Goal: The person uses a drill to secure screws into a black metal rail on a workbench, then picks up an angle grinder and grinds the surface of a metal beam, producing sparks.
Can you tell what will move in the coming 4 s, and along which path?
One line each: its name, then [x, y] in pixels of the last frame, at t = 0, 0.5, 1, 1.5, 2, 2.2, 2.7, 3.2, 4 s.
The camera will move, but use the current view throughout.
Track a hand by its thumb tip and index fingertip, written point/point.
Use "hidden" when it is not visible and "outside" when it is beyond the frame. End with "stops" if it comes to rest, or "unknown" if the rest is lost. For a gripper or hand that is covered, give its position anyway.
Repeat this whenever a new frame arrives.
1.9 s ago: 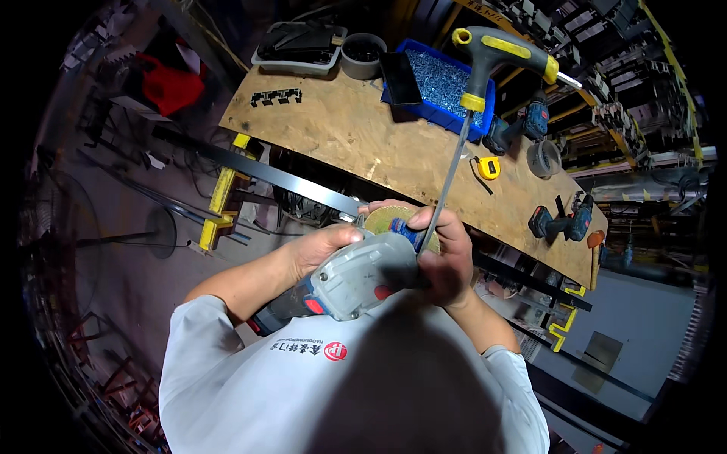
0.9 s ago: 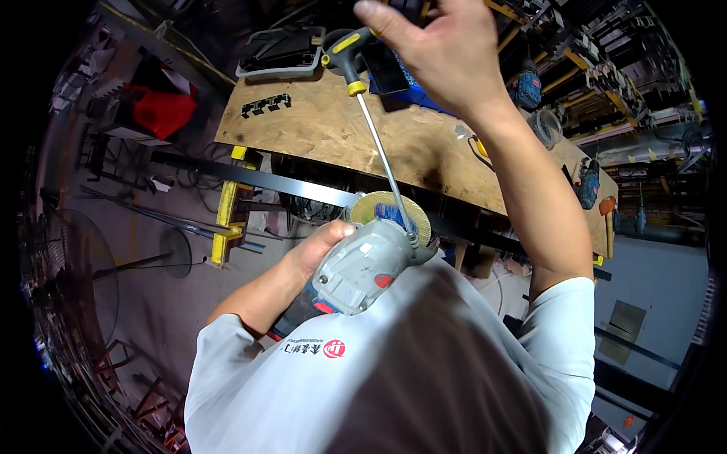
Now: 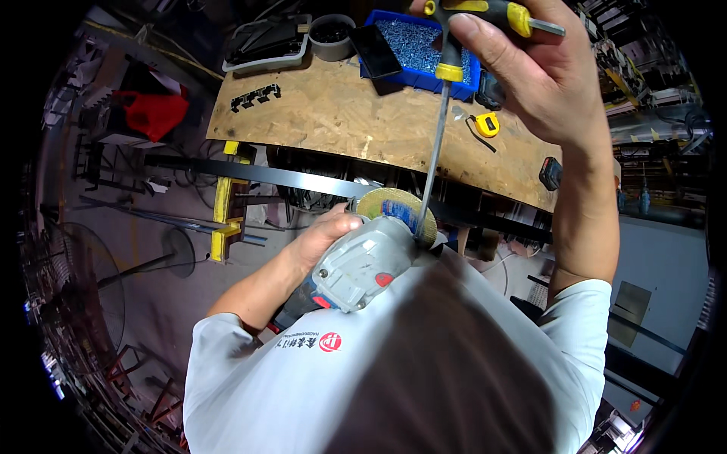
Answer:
blue and grey angle grinder: [354, 270] [355, 270] [349, 269] [348, 277] [338, 278] [339, 275] [336, 266] [341, 271] [332, 284]
yellow and black T-handle hex key: [445, 96] [402, 91] [445, 117] [400, 122] [409, 107] [418, 99] [416, 86] [436, 95] [399, 114]
left hand: [345, 225]/[386, 220] [354, 218]/[382, 196] [342, 222]/[372, 198] [343, 230]/[380, 213] [334, 230]/[361, 209] [337, 227]/[363, 208] [320, 223]/[349, 212] [325, 226]/[362, 204] [328, 240]/[343, 214]
right hand: [457, 23]/outside outside [514, 6]/outside outside [425, 22]/outside [400, 15]/outside outside/[388, 18] [487, 48]/outside outside/[434, 37]

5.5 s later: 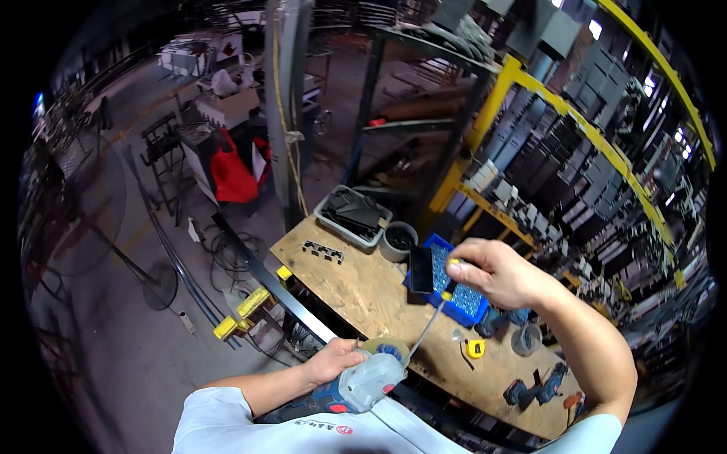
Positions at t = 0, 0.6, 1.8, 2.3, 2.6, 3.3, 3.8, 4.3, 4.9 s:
blue and grey angle grinder: [352, 389] [349, 396] [311, 373] [294, 356] [284, 363] [308, 341] outside outside outside
yellow and black T-handle hex key: [442, 305] [420, 308] [354, 264] [376, 173] hidden hidden hidden hidden hidden
long black metal beam: [318, 329] [318, 329] [318, 329] [318, 329] [318, 329] [318, 329] [318, 329] [318, 329] [422, 394]
left hand: [364, 356]/[370, 359] [357, 366]/[364, 362] [311, 346]/[323, 345] [288, 334]/[299, 333] [276, 342]/[284, 346] [338, 322]/[351, 332] outside outside [492, 444]/[511, 426]
right hand: [449, 269]/[451, 267] [417, 280]/[435, 281] [348, 223]/[366, 241] [386, 182]/[380, 168] [379, 182]/[377, 178] [366, 403]/[373, 393] outside outside outside

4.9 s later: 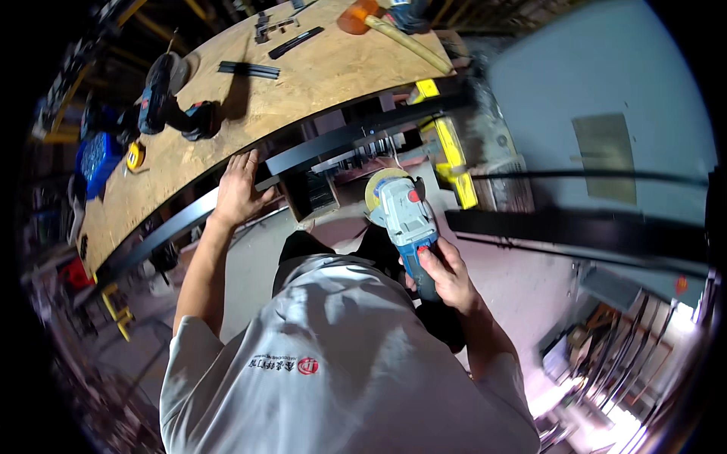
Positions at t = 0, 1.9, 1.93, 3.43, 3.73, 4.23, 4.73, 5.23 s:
blue and grey angle grinder: [412, 227] [411, 191] stops
long black metal beam: [264, 173] [273, 207] stops
left hand: [268, 189]/[254, 149] [257, 199]/[248, 182] stops
right hand: [422, 249]/[411, 245] [421, 195]/[410, 199] stops

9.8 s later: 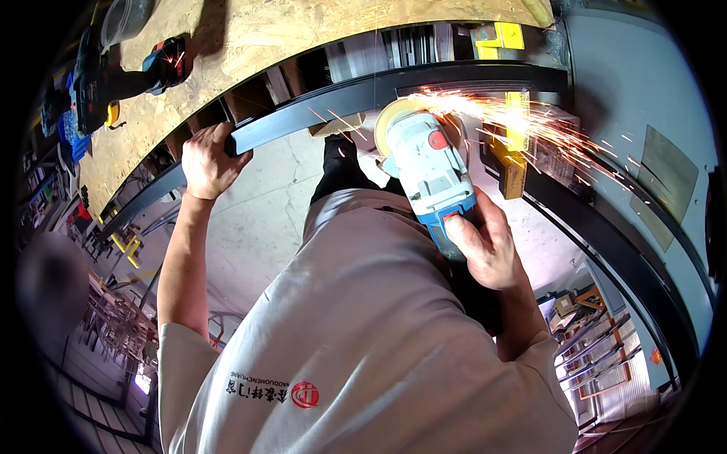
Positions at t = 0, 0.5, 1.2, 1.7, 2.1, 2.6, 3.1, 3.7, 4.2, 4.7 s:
blue and grey angle grinder: [438, 197] [439, 196] [443, 196] [449, 197] [450, 194] [518, 203] [532, 185] [529, 181] [523, 181] [519, 180]
long black metal beam: [273, 125] [273, 124] [274, 123] [272, 122] [272, 123] [286, 113] [317, 101] [309, 102] stops
left hand: [245, 149]/[231, 131] [245, 149]/[230, 132] [245, 149]/[230, 133] [243, 148]/[231, 129] [245, 149]/[230, 131] [258, 146]/[247, 116] [303, 122]/[291, 98] [300, 121]/[286, 100] stops
right hand: [448, 218]/[448, 197] [448, 218]/[448, 196] [452, 214]/[447, 196] [458, 216]/[450, 199] [457, 214]/[451, 199] [525, 223]/[506, 208] [547, 202]/[523, 191] [543, 199]/[516, 183] [538, 197]/[513, 181] [531, 197]/[512, 180]

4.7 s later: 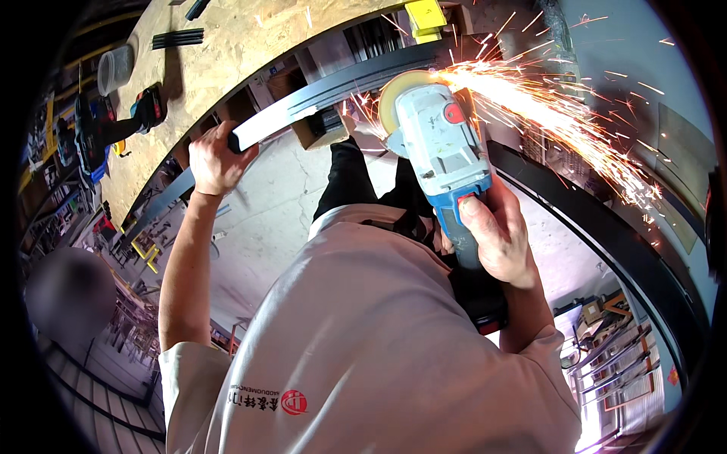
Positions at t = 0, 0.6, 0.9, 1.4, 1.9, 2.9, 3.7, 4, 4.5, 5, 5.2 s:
blue and grey angle grinder: [452, 179] [452, 180] [451, 180] [448, 179] [449, 180] [450, 182] [459, 182] [456, 180] [463, 186] [403, 206] [295, 248]
long black metal beam: [259, 126] [259, 127] [259, 127] [260, 128] [260, 129] [259, 132] [257, 134] [258, 134] [260, 130] [174, 184] [156, 195]
left hand: [253, 144]/[237, 127] [254, 144]/[237, 129] [254, 143]/[237, 128] [256, 145]/[236, 130] [253, 144]/[235, 131] [251, 144]/[236, 131] [251, 147]/[236, 131] [250, 147]/[235, 132] [253, 149]/[239, 127] [256, 134]/[239, 109] [228, 185]/[212, 170]
right hand: [462, 198]/[450, 179] [461, 200]/[453, 178] [461, 201]/[454, 180] [461, 199]/[453, 176] [460, 202]/[460, 182] [460, 205]/[460, 175] [467, 204]/[466, 173] [463, 203]/[464, 171] [467, 213]/[469, 177] [427, 245]/[418, 224] [302, 270]/[313, 252]

